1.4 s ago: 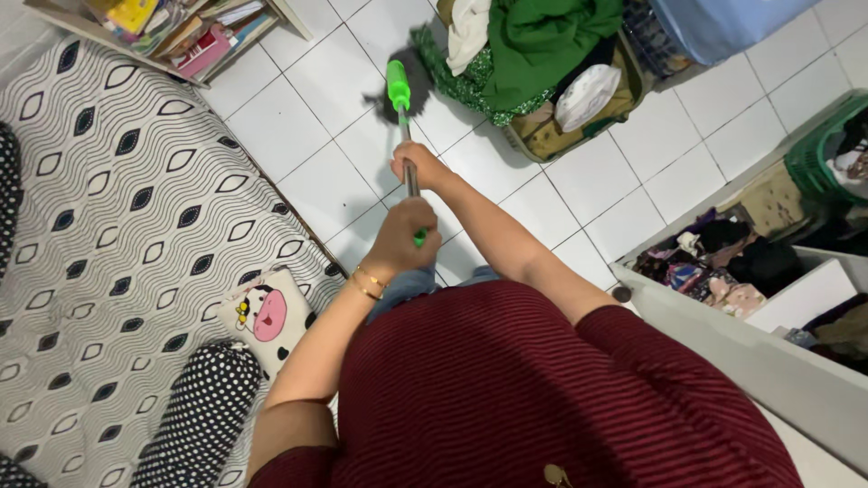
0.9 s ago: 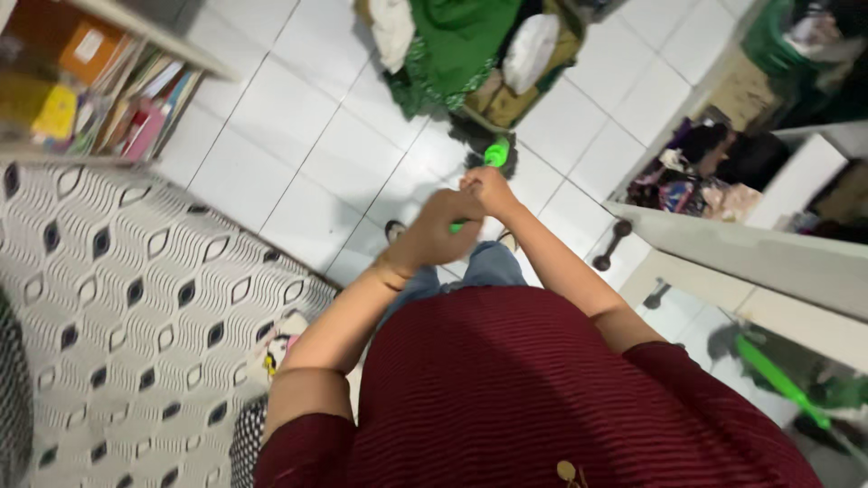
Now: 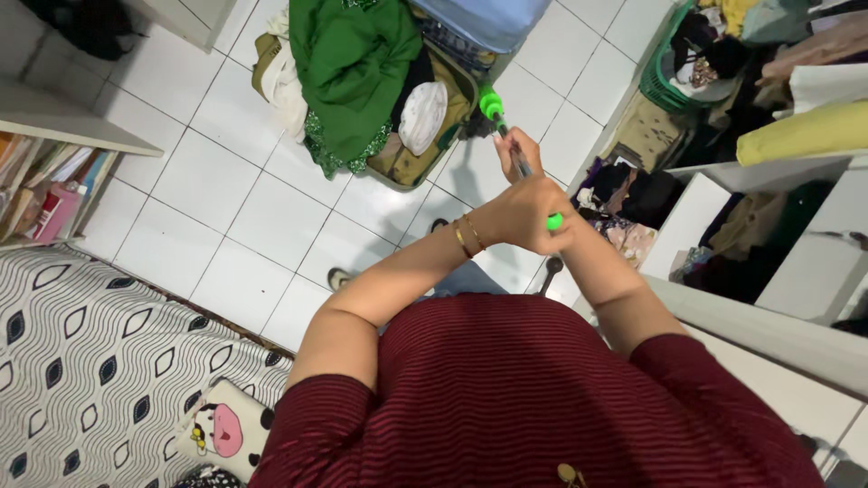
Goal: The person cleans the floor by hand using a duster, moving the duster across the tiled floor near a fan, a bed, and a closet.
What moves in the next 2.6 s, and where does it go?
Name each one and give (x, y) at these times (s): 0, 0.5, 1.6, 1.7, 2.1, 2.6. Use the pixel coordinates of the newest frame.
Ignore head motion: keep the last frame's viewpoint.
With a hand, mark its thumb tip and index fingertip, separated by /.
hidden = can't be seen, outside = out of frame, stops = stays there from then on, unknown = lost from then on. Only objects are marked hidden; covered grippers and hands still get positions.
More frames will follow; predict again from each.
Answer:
green mop with metal handle: (505, 134) (469, 114) (286, 175) (289, 178) (327, 199) (246, 231)
olive laundry basket with green and white clothes: (373, 88) (373, 88) (306, 121) (298, 121) (305, 132) (263, 133)
left hand: (563, 229)/(541, 223) (483, 198)/(456, 217) (262, 293)/(221, 327) (270, 295)/(229, 328) (337, 280)/(320, 299) (246, 301)/(235, 330)
right hand: (496, 140)/(505, 152) (436, 139)/(452, 149) (273, 198)/(298, 199) (280, 200)/(305, 200) (322, 211)/(339, 214) (256, 247)/(272, 245)

